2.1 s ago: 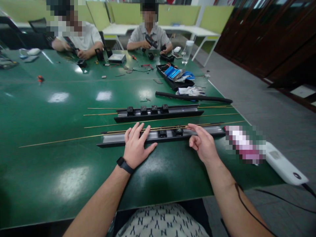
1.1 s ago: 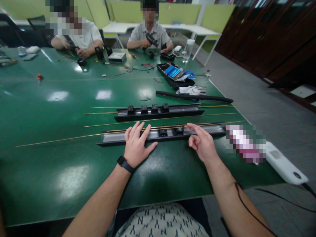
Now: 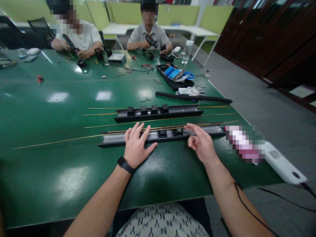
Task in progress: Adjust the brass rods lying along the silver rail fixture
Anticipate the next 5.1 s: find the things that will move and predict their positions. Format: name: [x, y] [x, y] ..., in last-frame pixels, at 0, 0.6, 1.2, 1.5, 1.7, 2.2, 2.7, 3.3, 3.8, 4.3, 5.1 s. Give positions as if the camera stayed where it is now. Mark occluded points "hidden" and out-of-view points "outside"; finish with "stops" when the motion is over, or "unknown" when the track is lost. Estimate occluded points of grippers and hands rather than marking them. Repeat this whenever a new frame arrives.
long thin brass rod: [145, 130] [144, 130] [143, 131] [143, 131] [142, 131] [142, 131] [141, 131] [139, 131] stops

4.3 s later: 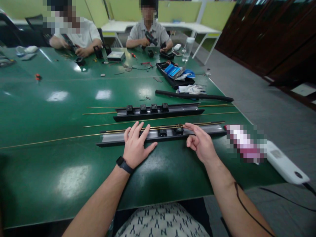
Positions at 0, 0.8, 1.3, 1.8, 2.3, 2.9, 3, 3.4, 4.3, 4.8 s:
long thin brass rod: [137, 130] [137, 130] [135, 131] [135, 131] [134, 131] [134, 132] [134, 131] [134, 132] [122, 132] [121, 131]

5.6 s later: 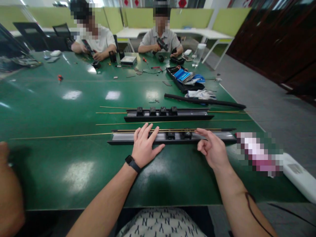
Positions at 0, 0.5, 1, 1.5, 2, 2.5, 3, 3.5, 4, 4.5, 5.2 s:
long thin brass rod: [138, 132] [142, 133] [142, 133] [143, 133] [148, 132] [152, 132] [154, 131] [157, 131] [160, 132] stops

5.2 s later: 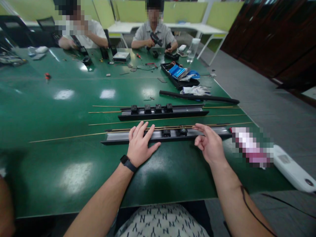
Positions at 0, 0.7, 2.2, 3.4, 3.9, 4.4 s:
long thin brass rod: [157, 130] [159, 129] [164, 129] [166, 129] [168, 129] [170, 128]

